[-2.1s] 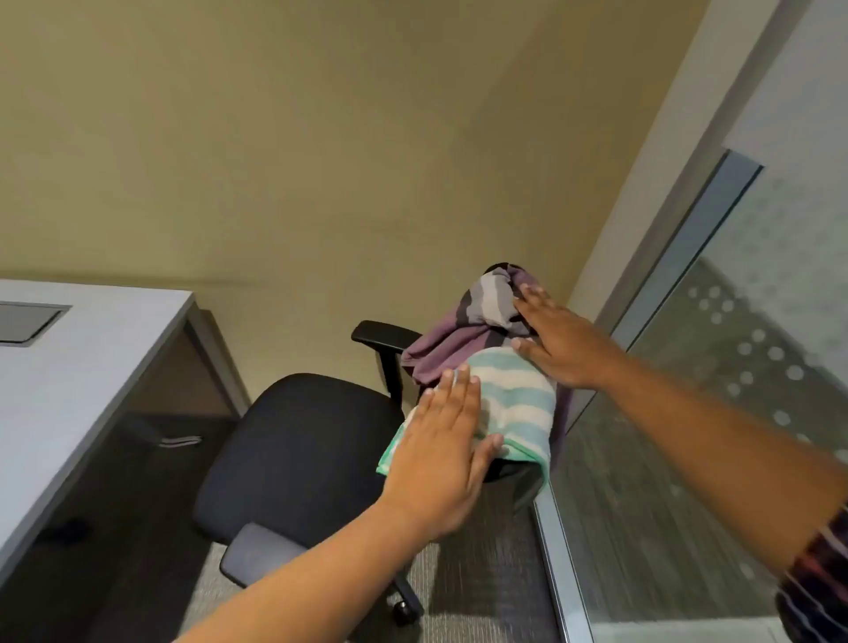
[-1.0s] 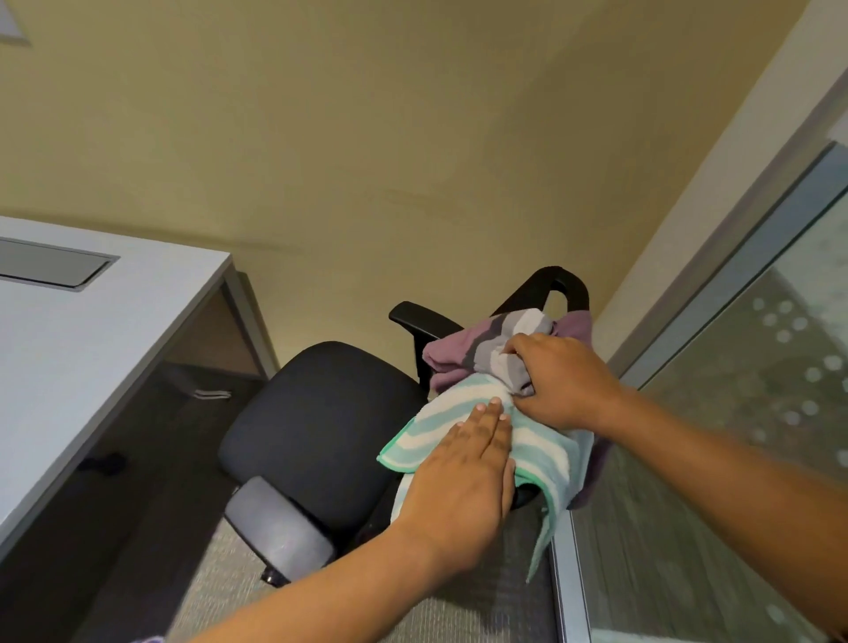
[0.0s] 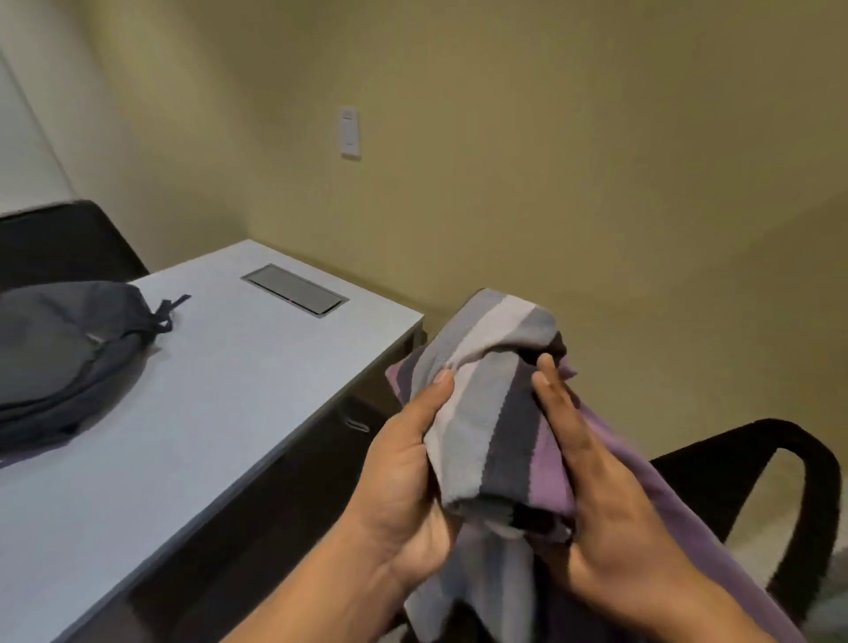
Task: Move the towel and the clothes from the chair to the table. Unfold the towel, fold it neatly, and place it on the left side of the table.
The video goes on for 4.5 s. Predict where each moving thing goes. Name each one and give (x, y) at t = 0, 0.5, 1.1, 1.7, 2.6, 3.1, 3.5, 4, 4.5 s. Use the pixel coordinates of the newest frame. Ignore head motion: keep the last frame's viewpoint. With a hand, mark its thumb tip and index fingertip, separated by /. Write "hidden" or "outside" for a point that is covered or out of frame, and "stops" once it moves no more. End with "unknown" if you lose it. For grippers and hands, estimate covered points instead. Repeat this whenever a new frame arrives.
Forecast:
green and white striped towel: hidden hidden hidden hidden (111, 384) (96, 415) (94, 415) (71, 401) (64, 408)
purple shirt with gray stripes: (497, 431) outside outside (56, 396) (79, 427) (63, 410) (52, 399) (147, 392) (166, 336)
left hand: (459, 376)/(506, 376) outside outside (56, 427)/(32, 380) (98, 474)/(97, 478) (93, 423)/(98, 417) (109, 421)/(102, 420) (13, 435)/(16, 421) (6, 436)/(21, 416)
right hand: (514, 513)/(535, 372) (109, 398)/(101, 348) outside (118, 399)/(61, 370) (124, 464)/(114, 438) (130, 425)/(98, 416) (109, 411)/(98, 387) (194, 349)/(175, 349) (206, 324)/(197, 322)

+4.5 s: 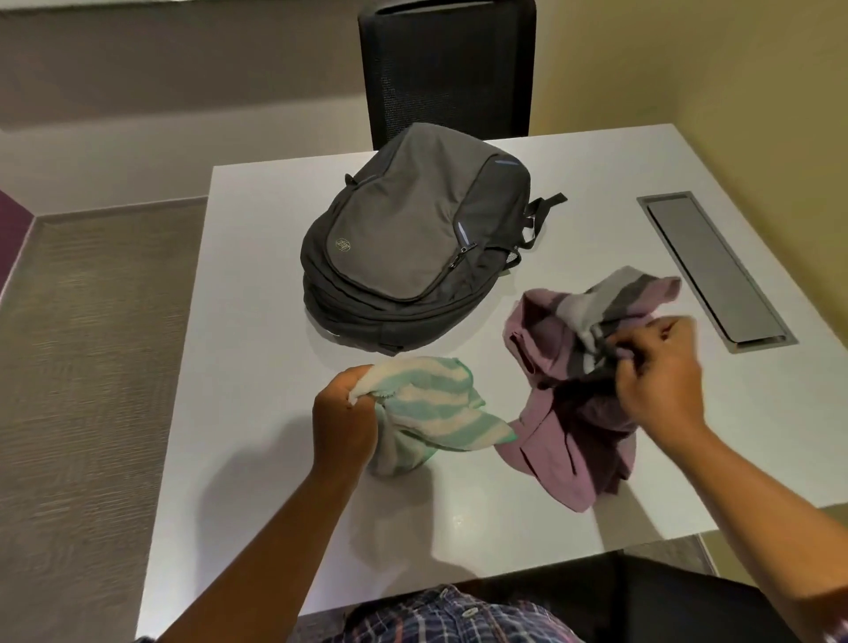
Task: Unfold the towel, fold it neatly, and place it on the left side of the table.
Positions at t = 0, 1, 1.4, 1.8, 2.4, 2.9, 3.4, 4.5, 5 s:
green and white striped towel: (424, 408) (428, 429) (416, 439) (377, 460) (247, 480) (215, 411) (29, 348) (354, 483) (364, 473)
purple shirt with gray stripes: (583, 378) (621, 364) (615, 378) stops
left hand: (362, 395)/(382, 374) (364, 434)/(380, 411) (365, 458)/(374, 442) (317, 480)/(291, 442) (235, 433)/(228, 419) (128, 385)/(85, 368) outside (308, 500)/(279, 457) (293, 481)/(264, 441)
right hand: (626, 353)/(614, 341) (569, 418)/(582, 369) (487, 443)/(498, 428) (440, 429)/(420, 429) (339, 350)/(307, 353) (451, 267)/(404, 261) (297, 375)/(274, 382) (427, 469)/(440, 420) (427, 451)/(443, 403)

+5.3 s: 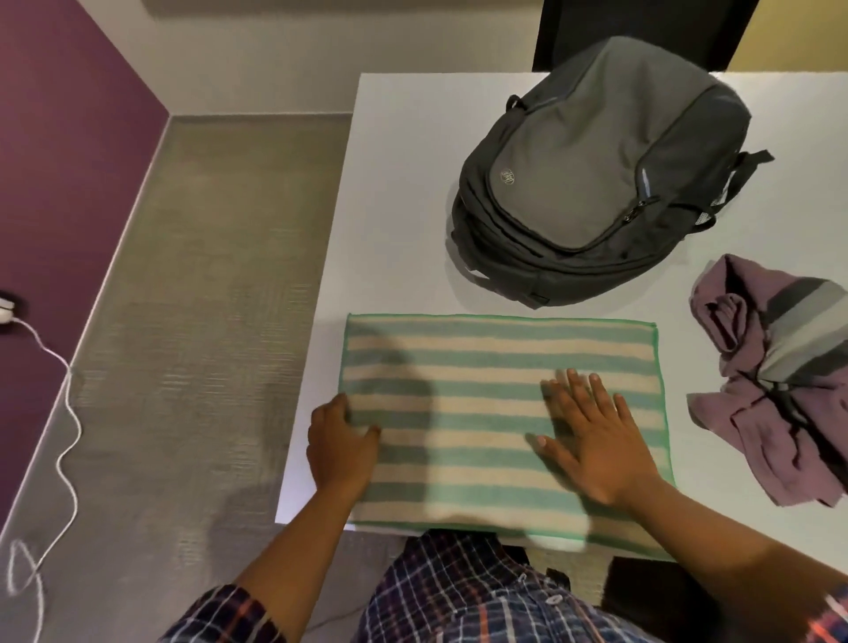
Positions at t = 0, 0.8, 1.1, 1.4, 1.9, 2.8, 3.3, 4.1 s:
green and white striped towel: (501, 427) (535, 419) (537, 410) (514, 385) (492, 378) (493, 402) (544, 435) (536, 413)
left hand: (378, 424)/(351, 399) (395, 353)/(395, 357) (373, 337)/(366, 322) (345, 311)/(339, 294) (332, 298)/(325, 281) (408, 289)/(408, 263) (578, 361)/(571, 339) (524, 424)/(501, 376)
right hand: (540, 432)/(555, 375) (432, 447)/(431, 451) (464, 473)/(454, 393) (450, 434)/(433, 398) (457, 419)/(452, 399) (435, 504)/(430, 501) (546, 572)/(554, 556) (574, 497)/(578, 439)

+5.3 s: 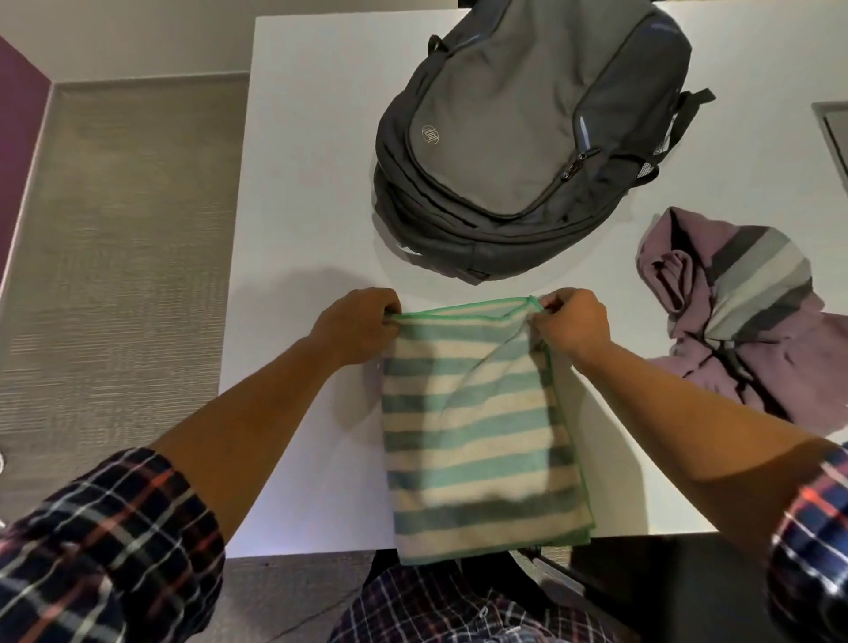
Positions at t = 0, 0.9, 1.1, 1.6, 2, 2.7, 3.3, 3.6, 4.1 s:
green and white striped towel: (480, 427) (462, 420) (469, 422) (469, 422) (469, 413) (466, 420) (457, 407) stops
left hand: (393, 319)/(396, 314) (435, 399)/(421, 358) (450, 486)/(443, 424) (423, 525)/(446, 488) (421, 497)/(432, 453) (384, 402)/(385, 433) (386, 373)/(359, 352) (438, 424)/(411, 375) (424, 418)/(388, 371)
right hand: (535, 317)/(536, 310) (475, 376)/(486, 331) (488, 408)/(502, 357) (491, 435)/(503, 372) (559, 522)/(521, 470) (550, 404)/(548, 399) (529, 368)/(547, 352) (456, 415)/(475, 358) (463, 418)/(482, 363)

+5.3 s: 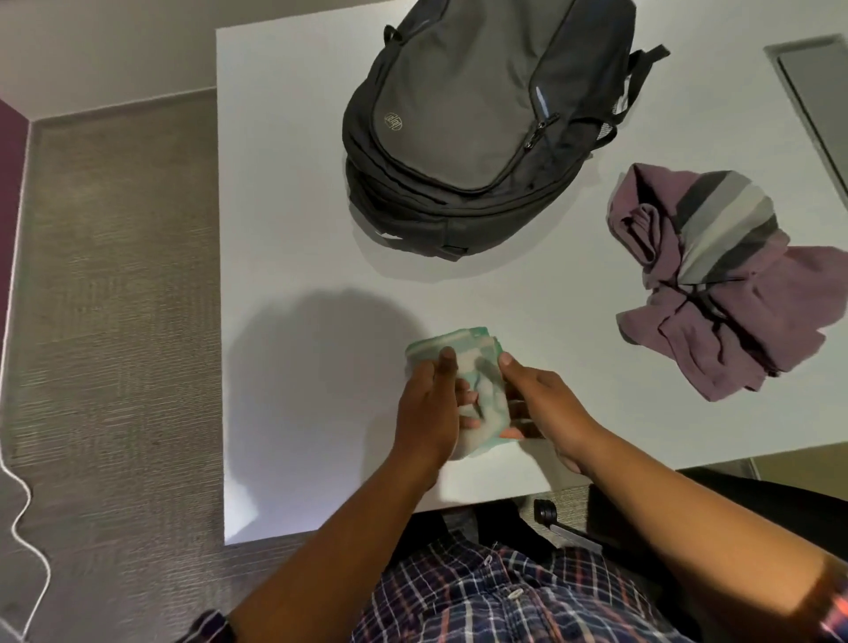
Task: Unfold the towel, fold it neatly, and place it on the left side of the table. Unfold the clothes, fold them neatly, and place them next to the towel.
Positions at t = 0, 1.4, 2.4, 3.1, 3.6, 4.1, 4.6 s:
green and white striped towel: (470, 387) (461, 385) (372, 346) (296, 193) (270, 144) (278, 157) (278, 157)
left hand: (446, 348)/(464, 370) (471, 407)/(449, 358) (286, 377)/(273, 352) (295, 374)/(286, 351) (291, 371)/(283, 353) (289, 378)/(276, 350) (295, 380)/(284, 359)
right hand: (496, 359)/(480, 388) (467, 380)/(468, 342) (353, 399)/(354, 342) (270, 233)/(283, 186) (241, 182)/(254, 140) (235, 232)/(242, 185) (408, 398)/(412, 353)

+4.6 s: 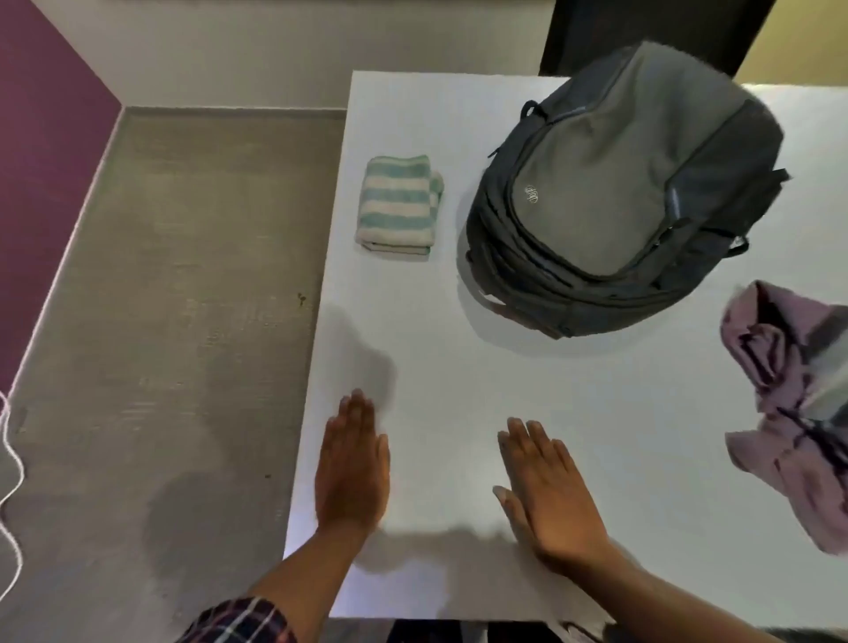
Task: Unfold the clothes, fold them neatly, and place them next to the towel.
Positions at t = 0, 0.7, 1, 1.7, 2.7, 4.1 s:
purple shirt with gray stripes: (795, 404) (795, 404) (794, 405) (823, 410) (648, 402) (689, 309)
left hand: (379, 439)/(365, 410) (564, 459)/(536, 407) (592, 469)/(571, 416) outside (666, 240)/outside unknown
right hand: (501, 485)/(506, 434) (828, 484)/outside (815, 514)/outside outside unknown

